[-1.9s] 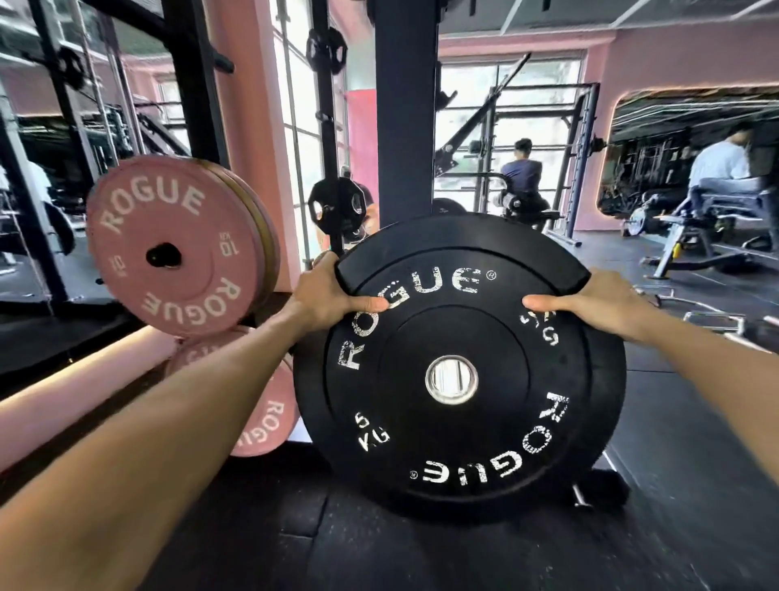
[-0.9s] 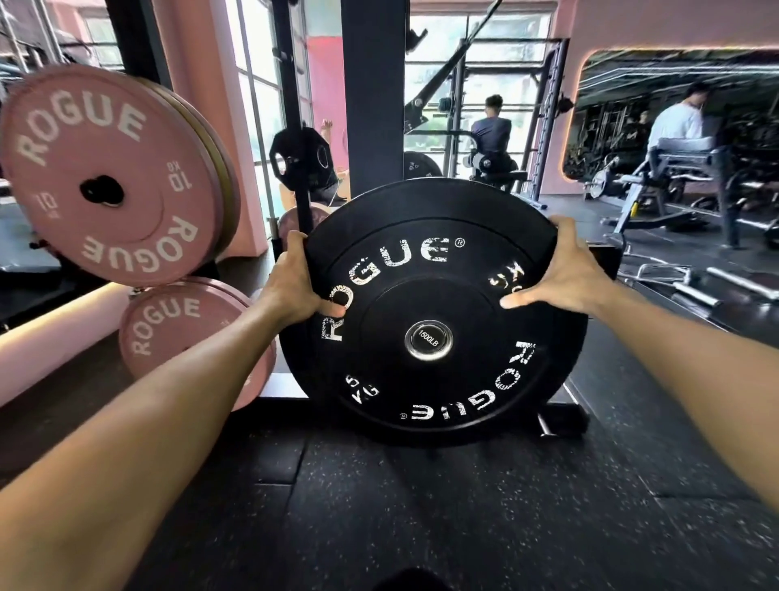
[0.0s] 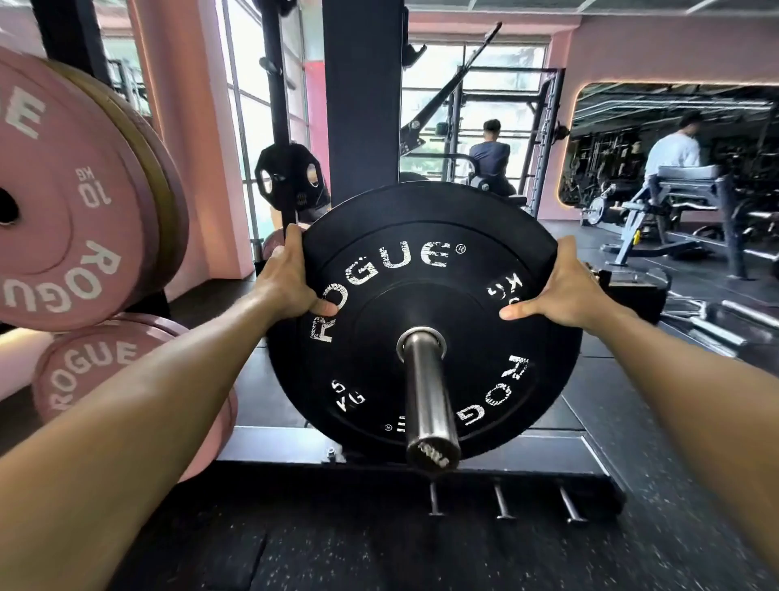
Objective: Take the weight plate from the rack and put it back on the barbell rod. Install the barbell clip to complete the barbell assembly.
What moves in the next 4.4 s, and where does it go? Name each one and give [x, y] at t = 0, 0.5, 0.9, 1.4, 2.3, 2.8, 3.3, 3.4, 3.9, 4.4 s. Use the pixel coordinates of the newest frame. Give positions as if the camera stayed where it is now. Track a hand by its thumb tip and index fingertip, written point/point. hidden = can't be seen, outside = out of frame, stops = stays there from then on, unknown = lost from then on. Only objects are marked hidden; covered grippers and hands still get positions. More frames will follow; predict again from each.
large black Rogue 5 kg plate: [421, 345] [418, 304] [417, 296] [414, 294] [416, 265] stops
left hand: [337, 312]/[305, 248] [352, 279]/[327, 230] [356, 273]/[332, 227] [356, 270]/[328, 223] [365, 192]/[340, 161] outside outside outside unknown
right hand: [500, 314]/[542, 259] [474, 275]/[507, 232] [470, 268]/[500, 227] [467, 270]/[503, 214] [465, 213]/[484, 174] outside outside outside unknown

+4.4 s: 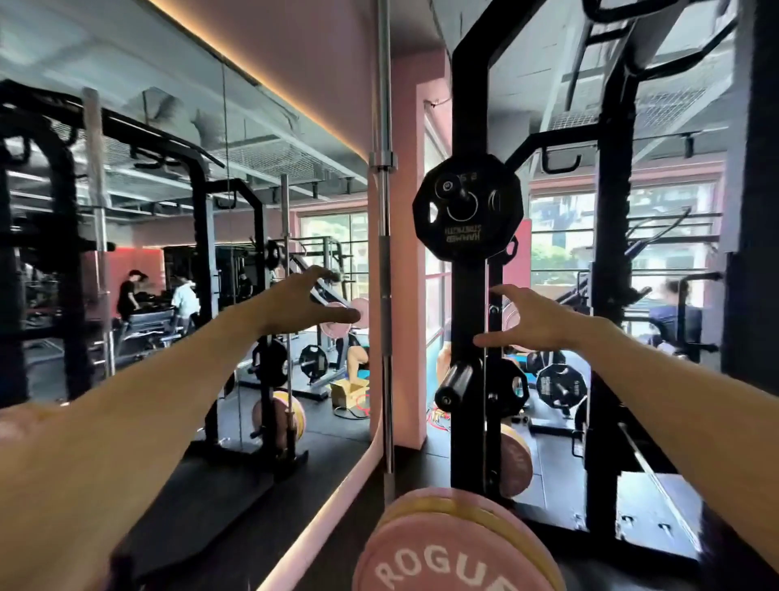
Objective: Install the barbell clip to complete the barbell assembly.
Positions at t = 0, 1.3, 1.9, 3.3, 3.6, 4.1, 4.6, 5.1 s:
small black Hammer Strength 2.5 kg plate: [464, 207] [468, 206] [462, 199] [596, 172] outside outside hidden outside
left hand: [360, 313]/[339, 272] [436, 207]/[424, 194] [427, 201]/[417, 187] [492, 156]/[465, 117] [746, 73]/[701, 33] unknown
right hand: [471, 343]/[488, 285] [499, 200]/[513, 179] [499, 196]/[506, 168] [737, 143]/[773, 92] outside unknown

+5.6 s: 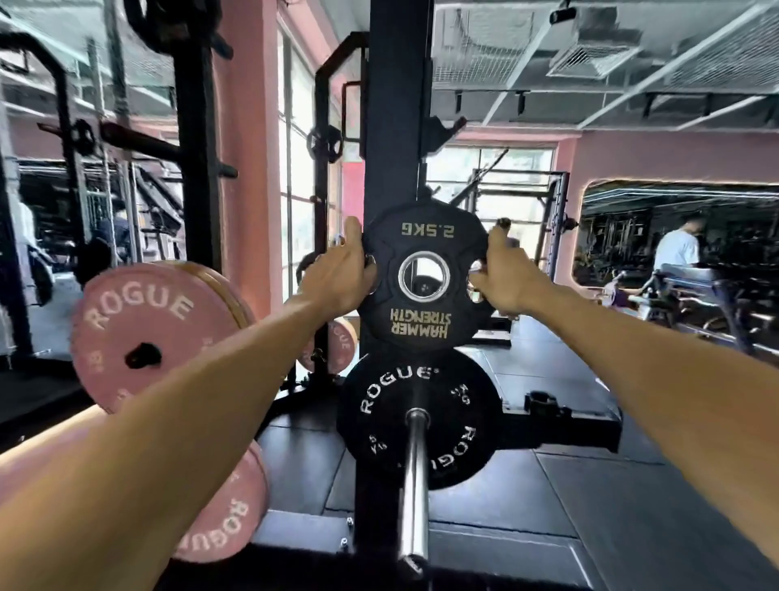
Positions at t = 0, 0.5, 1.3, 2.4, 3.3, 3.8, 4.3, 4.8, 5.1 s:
small black Hammer Strength 2.5 kg plate: [424, 277] [421, 458] [418, 577] [416, 501] [418, 427] stops
left hand: [371, 260]/[359, 242] [370, 446]/[356, 423] [368, 557]/[358, 544] [380, 486]/[369, 484] [391, 420]/[384, 412] [390, 419]/[382, 403] [399, 441]/[388, 424] [431, 422]/[421, 405] [480, 381]/[473, 366]
right hand: [470, 271]/[485, 244] [470, 458]/[480, 429] [468, 574]/[475, 559] [454, 497]/[469, 479] [450, 428]/[458, 406] [448, 428]/[457, 409] [458, 447]/[467, 431] [493, 433]/[508, 419] [533, 402]/[550, 390]

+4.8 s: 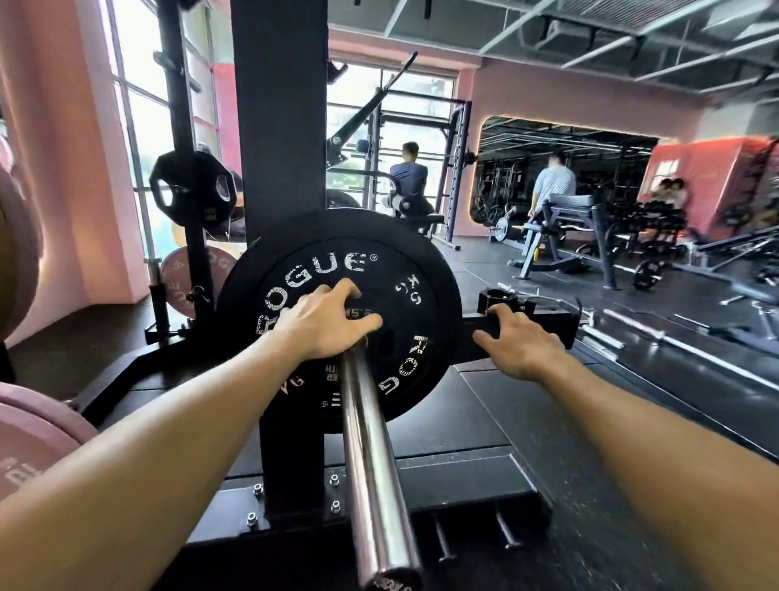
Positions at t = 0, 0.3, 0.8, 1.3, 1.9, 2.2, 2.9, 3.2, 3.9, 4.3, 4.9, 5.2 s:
black barbell clip: [498, 301] [498, 301] [506, 301] [505, 305] [489, 303] [458, 318] [392, 467] [389, 563] [387, 497] [372, 407] [357, 348] [355, 339]
left hand: [384, 315]/[361, 296] [452, 251]/[434, 236] [499, 297]/[492, 289] [494, 310]/[493, 302] [470, 315]/[472, 305] [435, 331]/[440, 325] [338, 447]/[307, 463] [336, 568]/[296, 535] [349, 487]/[340, 504] [337, 404]/[335, 412] [332, 341]/[329, 346] [331, 330]/[327, 335]
right hand: [474, 324]/[490, 305] [521, 278]/[537, 263] [540, 303]/[547, 296] [531, 306]/[529, 308] [515, 308]/[510, 299] [496, 321]/[486, 319] [456, 430]/[464, 508] [440, 549]/outside [429, 482]/[437, 520] [404, 409]/[396, 426] [382, 346]/[380, 363] [378, 336]/[379, 348]

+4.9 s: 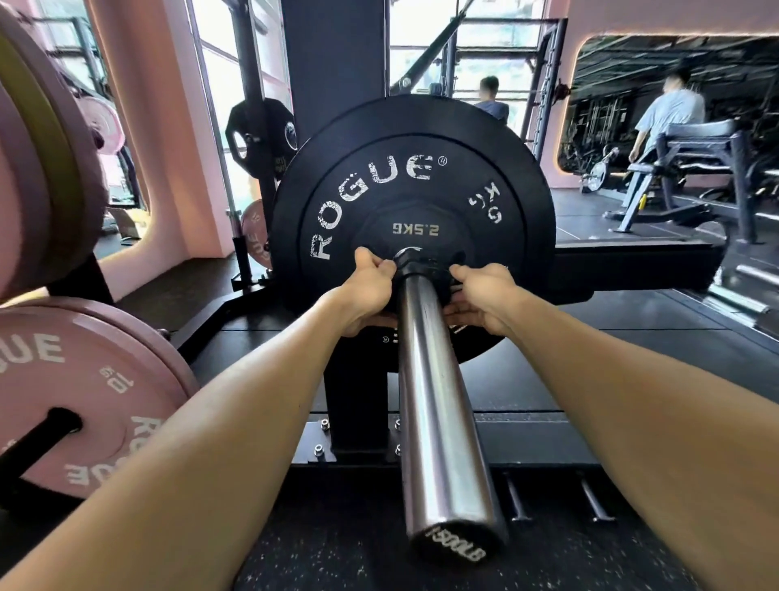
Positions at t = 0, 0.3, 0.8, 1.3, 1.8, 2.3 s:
left hand: [389, 257]/[386, 264] [389, 249]/[384, 254] [391, 251]/[378, 261] [394, 248]/[385, 260] [415, 206]/[397, 257] [418, 221]/[400, 258]
right hand: [449, 269]/[447, 289] [444, 259]/[446, 273] [443, 237]/[452, 254] [411, 222]/[417, 254] [449, 271]/[445, 283] [438, 291]/[436, 285]

